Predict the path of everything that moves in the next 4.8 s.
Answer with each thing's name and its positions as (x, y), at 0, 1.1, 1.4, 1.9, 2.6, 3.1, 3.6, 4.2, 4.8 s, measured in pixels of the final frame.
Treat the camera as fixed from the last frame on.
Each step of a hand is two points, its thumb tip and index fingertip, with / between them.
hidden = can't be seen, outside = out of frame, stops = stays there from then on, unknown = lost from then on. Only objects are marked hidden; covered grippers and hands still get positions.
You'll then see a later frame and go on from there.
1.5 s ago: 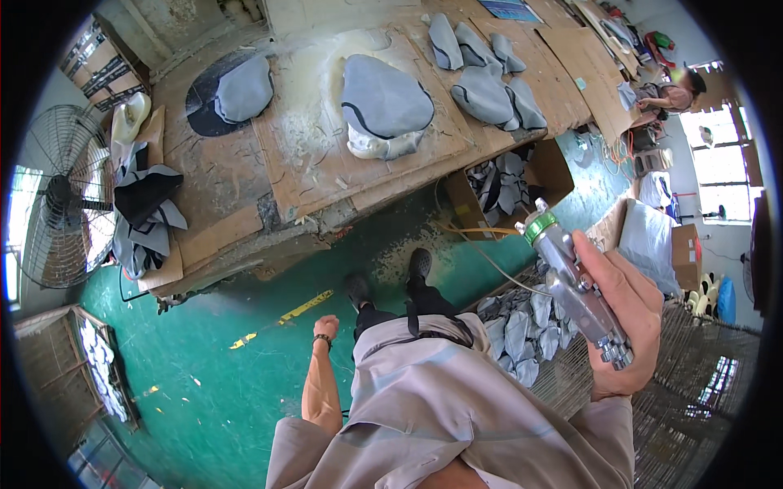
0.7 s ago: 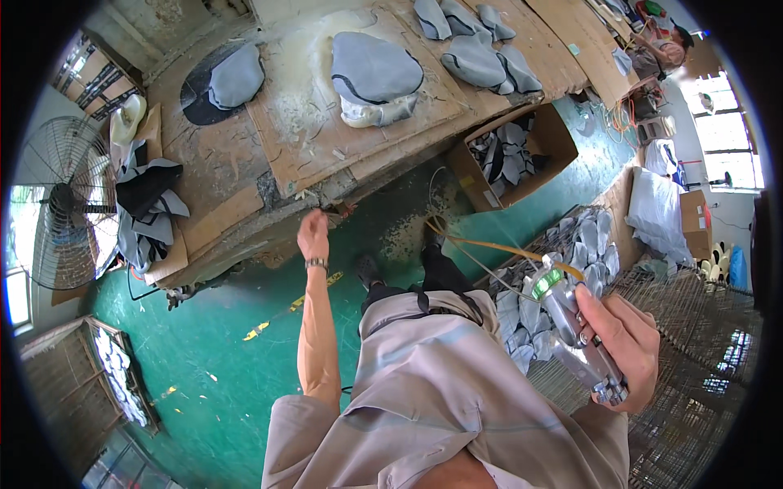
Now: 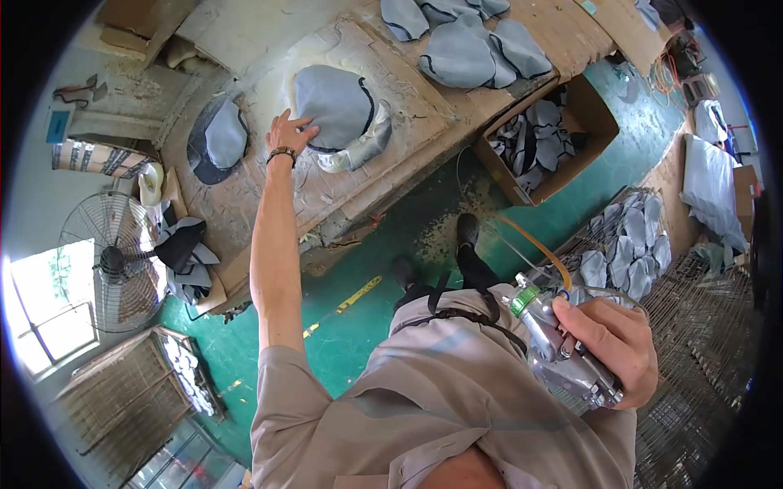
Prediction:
metal spray gun with green collar: (560, 342) (621, 161) (582, 157) (601, 187) (634, 194) (627, 245) (528, 244) (399, 251) (403, 212)
gray fabric piece with black trim: (333, 106) (333, 106) (333, 106) (333, 106) (333, 106) (332, 105) (289, 145) (176, 145) (198, 166)
left hand: (315, 130)/(309, 117) (363, 280)/(360, 273) (370, 281)/(369, 276) (350, 248)/(348, 242) (318, 148)/(306, 134) (309, 134)/(301, 130) (248, 165)/(244, 159) (165, 170)/(162, 165) (264, 227)/(257, 218)
right hand: (564, 360)/(564, 294) (632, 195)/(610, 124) (587, 183)/(561, 106) (614, 224)/(587, 140) (644, 212)/(626, 160) (637, 260)/(615, 193) (541, 280)/(512, 195) (411, 279)/(383, 209) (413, 257)/(382, 162)

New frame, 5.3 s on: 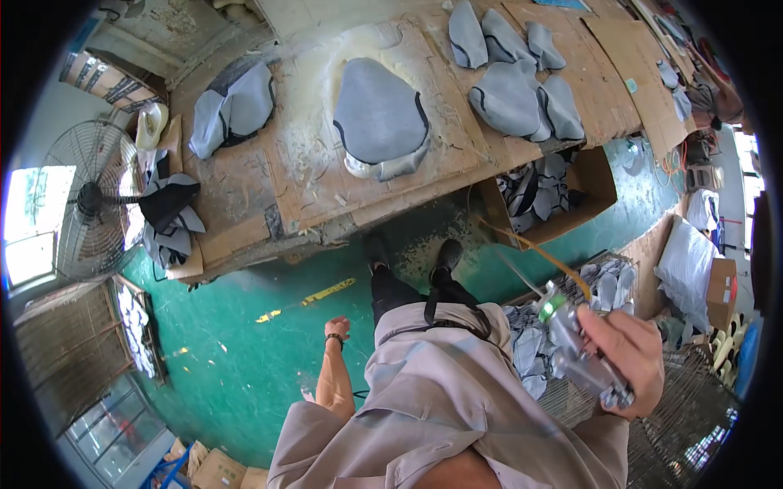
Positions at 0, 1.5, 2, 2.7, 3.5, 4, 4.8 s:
metal spray gun with green collar: (580, 347) (360, 478) (452, 471) (605, 371) (634, 296) (610, 346) (623, 347)
left hand: (346, 318)/(345, 314) (343, 315)/(344, 311) (339, 310)/(340, 306) (358, 129)/(351, 117) (344, 241)/(341, 230) (357, 319)/(360, 316) (351, 162)/(344, 147)
right hand: (582, 355)/(594, 297) (380, 480)/(352, 463) (464, 476)/(457, 454) (594, 391)/(613, 345) (641, 308)/(637, 262) (601, 358)/(617, 302) (621, 365)/(625, 318)

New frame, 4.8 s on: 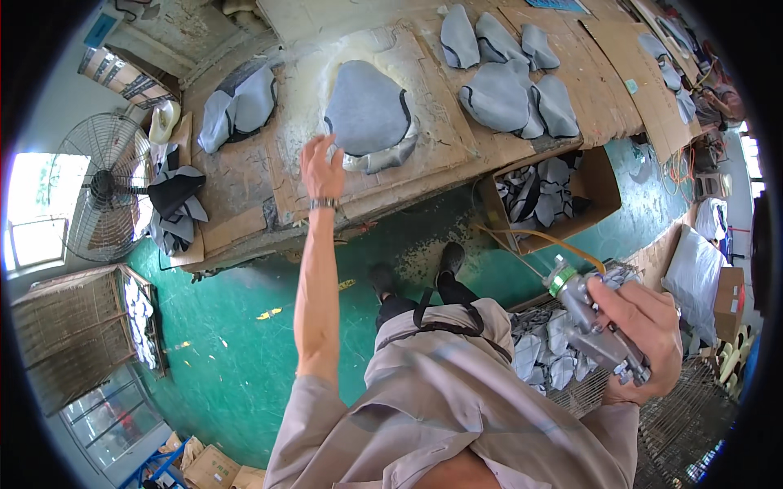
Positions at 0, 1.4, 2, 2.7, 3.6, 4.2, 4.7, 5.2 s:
metal spray gun with green collar: (596, 323) (546, 295) (515, 282) (437, 263) (556, 281) (524, 315) (311, 384) (293, 430)
gray fabric piece with black trim: (367, 109) (361, 107) (284, 175) (248, 164) (254, 169) stops
left hand: (339, 154)/(333, 140) (344, 143)/(339, 133) (245, 174)/(243, 168) (243, 201)/(240, 190) (316, 286)/(311, 272) (339, 308)/(340, 299) stops
right hand: (595, 345)/(596, 287) (549, 315)/(556, 230) (518, 304)/(502, 230) (451, 293)/(426, 214) (559, 313)/(561, 240) (513, 350)/(529, 269) (326, 398)/(292, 338) (318, 446)/(273, 399)

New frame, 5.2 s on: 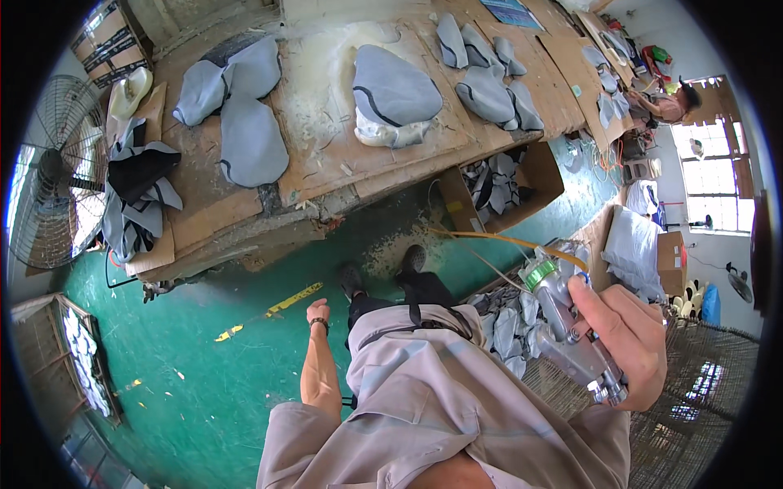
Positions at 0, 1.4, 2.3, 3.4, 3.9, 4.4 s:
metal spray gun with green collar: (571, 328) (639, 208) (630, 182) (641, 195) (644, 213) (636, 228)
gray fabric piece with black trim: (395, 87) (395, 87) (395, 87) (395, 87) (400, 85) (411, 92)
left hand: (323, 307)/(322, 298) (370, 106)/(364, 92) (344, 291)/(337, 288) (373, 127)/(368, 110) (378, 96)/(373, 89) (374, 89)/(371, 81)
right hand: (578, 340)/(584, 275) (635, 222)/(638, 184) (632, 196)/(627, 160) (648, 210)/(635, 181) (641, 223)/(641, 189) (638, 241)/(634, 206)

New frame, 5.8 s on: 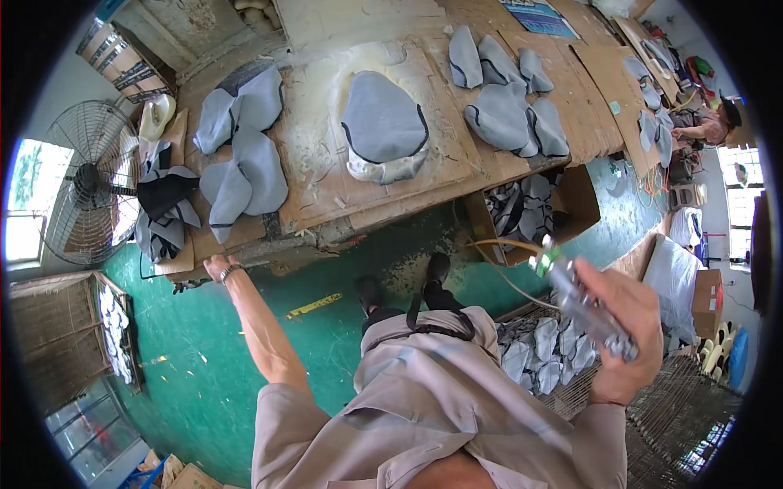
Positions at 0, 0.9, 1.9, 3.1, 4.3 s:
metal spray gun with green collar: (585, 306) (447, 376) (461, 438) (637, 257) (627, 294)
left hand: (211, 257)/(211, 255) (322, 316)/(324, 310) (330, 319)/(332, 314) (351, 312)/(349, 307) (349, 291)/(347, 286)
right hand: (585, 311)/(595, 251) (451, 386)/(465, 317) (468, 443)/(471, 401) (645, 272)/(635, 230) (615, 310)/(628, 252)

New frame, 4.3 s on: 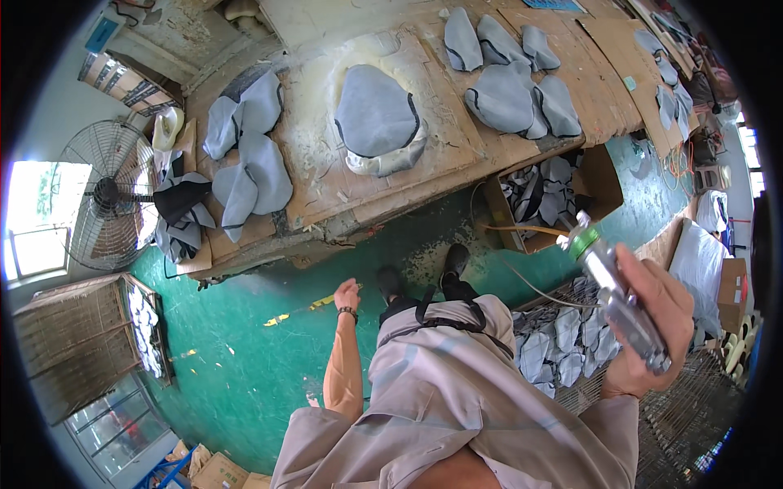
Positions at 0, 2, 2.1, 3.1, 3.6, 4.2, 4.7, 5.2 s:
metal spray gun with green collar: (618, 297) (465, 200) (460, 198) (551, 229) (586, 288) (391, 367) (313, 439) (428, 442)
gray fabric piece with black trim: (376, 111) (191, 122) (188, 120) (195, 158) stops
left hand: (354, 285)/(352, 280) (162, 133)/(158, 128) (159, 135)/(156, 131) (310, 281)/(308, 272) (357, 324)/(354, 319) (338, 301)/(338, 297) (342, 315)/(342, 309) (341, 315)/(341, 310)
right hand: (603, 317)/(619, 245) (463, 226)/(461, 165) (457, 225)/(456, 164) (538, 251)/(550, 189) (590, 308)/(587, 243) (408, 379)/(374, 305) (339, 452)/(291, 404) (433, 451)/(428, 410)

